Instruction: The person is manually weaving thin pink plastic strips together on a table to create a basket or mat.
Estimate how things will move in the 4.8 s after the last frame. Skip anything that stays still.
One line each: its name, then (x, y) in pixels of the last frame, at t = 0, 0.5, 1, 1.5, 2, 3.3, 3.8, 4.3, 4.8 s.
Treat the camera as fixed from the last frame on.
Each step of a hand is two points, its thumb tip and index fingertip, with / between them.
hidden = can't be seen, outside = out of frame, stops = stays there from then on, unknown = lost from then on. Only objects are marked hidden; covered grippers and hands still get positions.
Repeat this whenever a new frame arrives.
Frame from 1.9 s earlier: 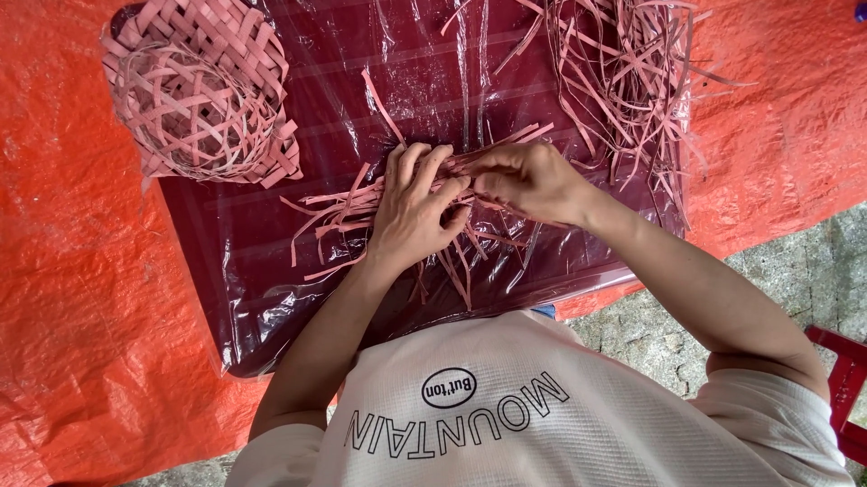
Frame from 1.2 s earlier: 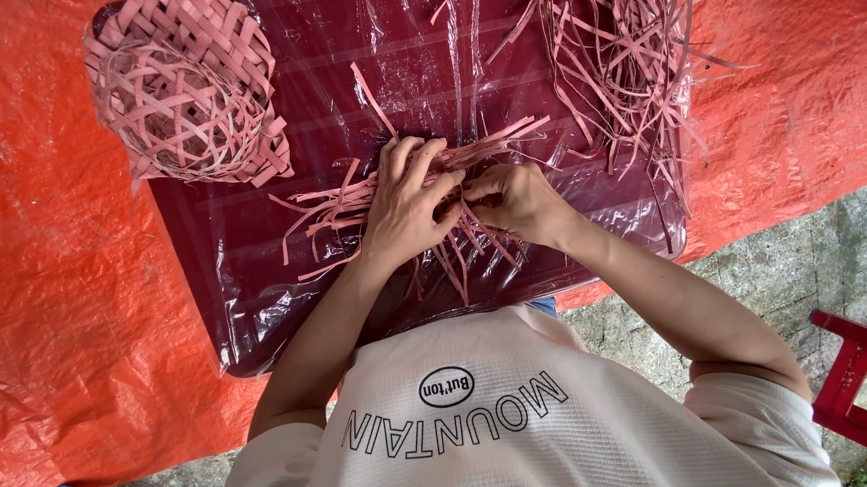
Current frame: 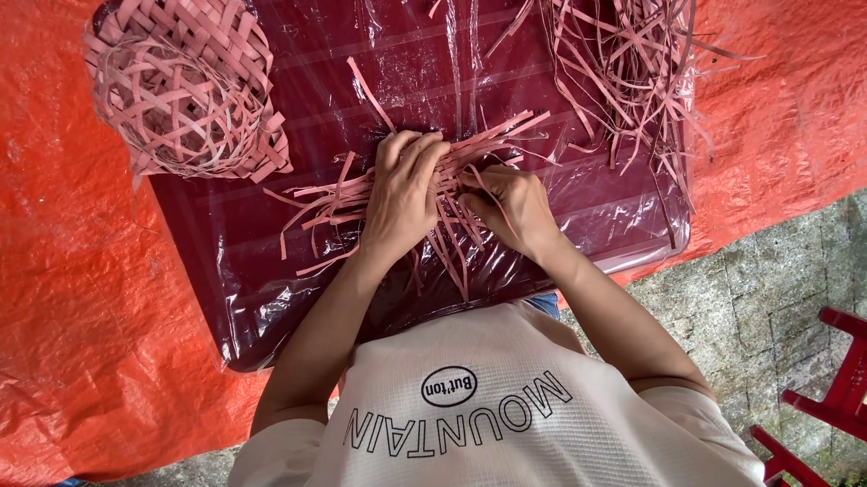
left hand: (433, 170)/(449, 151) (422, 182)/(451, 148) (435, 175)/(451, 145) (451, 189)/(447, 147) (450, 186)/(452, 178) stops
right hand: (465, 197)/(470, 197) (461, 205)/(471, 208) (467, 208)/(464, 186) (499, 211)/(492, 210) (486, 202)/(480, 196) (492, 180)/(478, 174) (512, 175)/(507, 167) (506, 179)/(508, 186) (501, 174)/(511, 186)

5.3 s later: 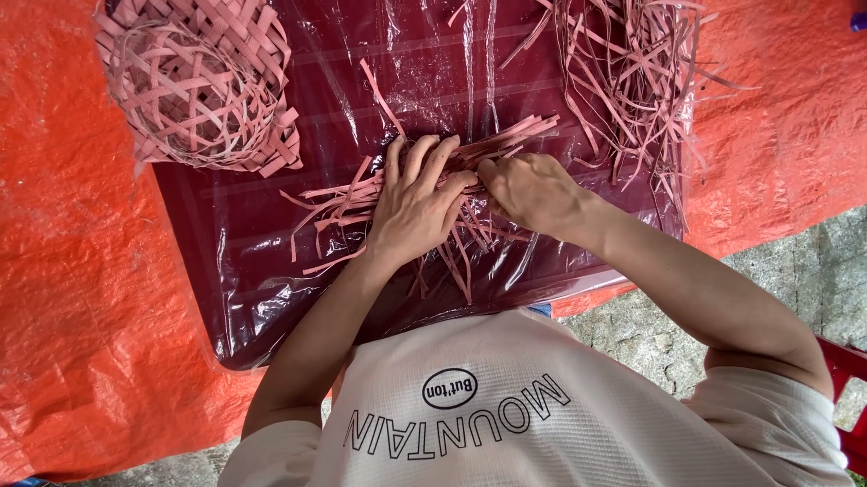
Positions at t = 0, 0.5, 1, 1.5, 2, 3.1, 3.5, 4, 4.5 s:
left hand: (458, 194)/(467, 185) (456, 195)/(468, 182) (457, 196)/(471, 186) (457, 199)/(472, 189) (456, 199)/(477, 182) (455, 198)/(461, 194) (452, 203)/(473, 185) (457, 192)/(465, 161) (453, 195)/(455, 143)
right hand: (524, 197)/(524, 200) (493, 200)/(498, 193) (489, 191)/(486, 185) (505, 190)/(485, 186) (502, 214)/(490, 206) (486, 195)/(479, 188) (464, 238)/(462, 237) (469, 206)/(476, 173) (470, 202)/(468, 162)

